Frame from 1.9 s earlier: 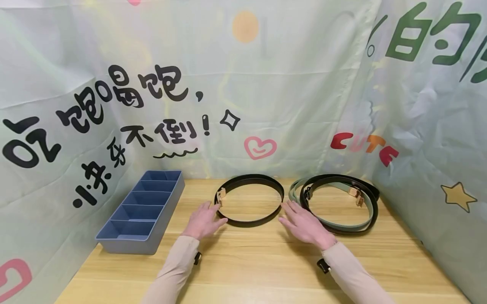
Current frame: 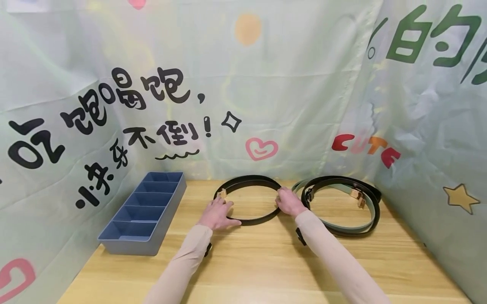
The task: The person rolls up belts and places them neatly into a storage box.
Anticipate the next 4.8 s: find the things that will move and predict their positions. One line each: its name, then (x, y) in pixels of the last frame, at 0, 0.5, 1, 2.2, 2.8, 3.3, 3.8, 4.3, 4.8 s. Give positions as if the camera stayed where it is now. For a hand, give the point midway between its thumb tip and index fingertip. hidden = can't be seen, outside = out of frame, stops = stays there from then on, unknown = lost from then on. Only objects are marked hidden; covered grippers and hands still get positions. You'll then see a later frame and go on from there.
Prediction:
black belt with gold buckle: (248, 200) (248, 200) (244, 200) (242, 202) (239, 201) (240, 204) (251, 207) (255, 207) (256, 207)
left hand: (241, 214) (252, 226) (235, 224) (236, 217) (257, 223) (249, 233) (239, 225) (230, 227) (241, 221)
right hand: (282, 201) (281, 196) (281, 203) (280, 229) (261, 211) (260, 209) (268, 213) (268, 211) (250, 236)

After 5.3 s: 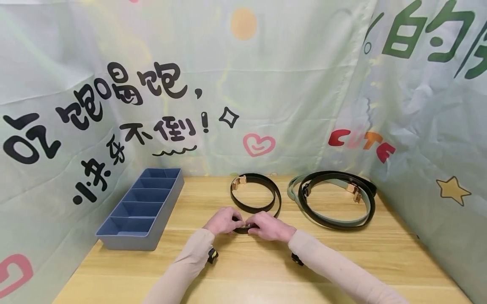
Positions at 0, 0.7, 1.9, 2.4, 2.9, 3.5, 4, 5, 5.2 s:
left hand: (247, 225) (248, 218) (253, 232) (253, 232) stops

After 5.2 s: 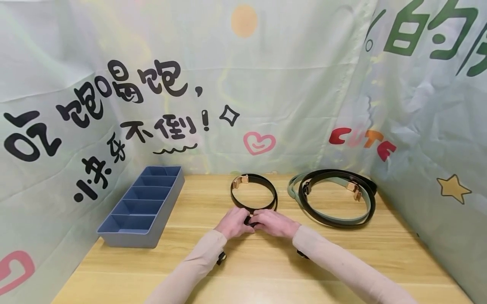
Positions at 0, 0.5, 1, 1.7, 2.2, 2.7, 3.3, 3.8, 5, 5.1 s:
left hand: (257, 228) (255, 229) (256, 228) (257, 231) (255, 231) (257, 230) (250, 214) (216, 208) (247, 206) (247, 204)
right hand: (255, 228) (254, 232) (254, 228) (255, 230) (255, 230) (255, 230) (257, 231) (269, 227) stops

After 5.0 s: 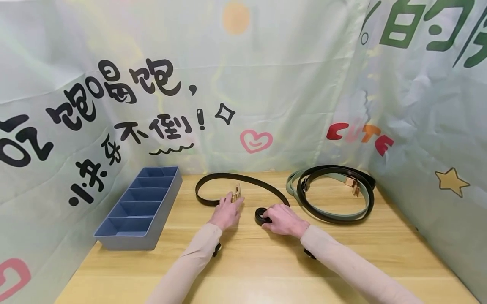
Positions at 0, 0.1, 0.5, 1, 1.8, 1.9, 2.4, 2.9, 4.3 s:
left hand: (246, 205) (245, 203) (233, 211) (233, 202) (259, 228) (259, 227) (260, 229) (258, 226) (259, 231)
right hand: (267, 226) (267, 226) (267, 225) (267, 227) (261, 227) (261, 227) (260, 226) (259, 229) (258, 233)

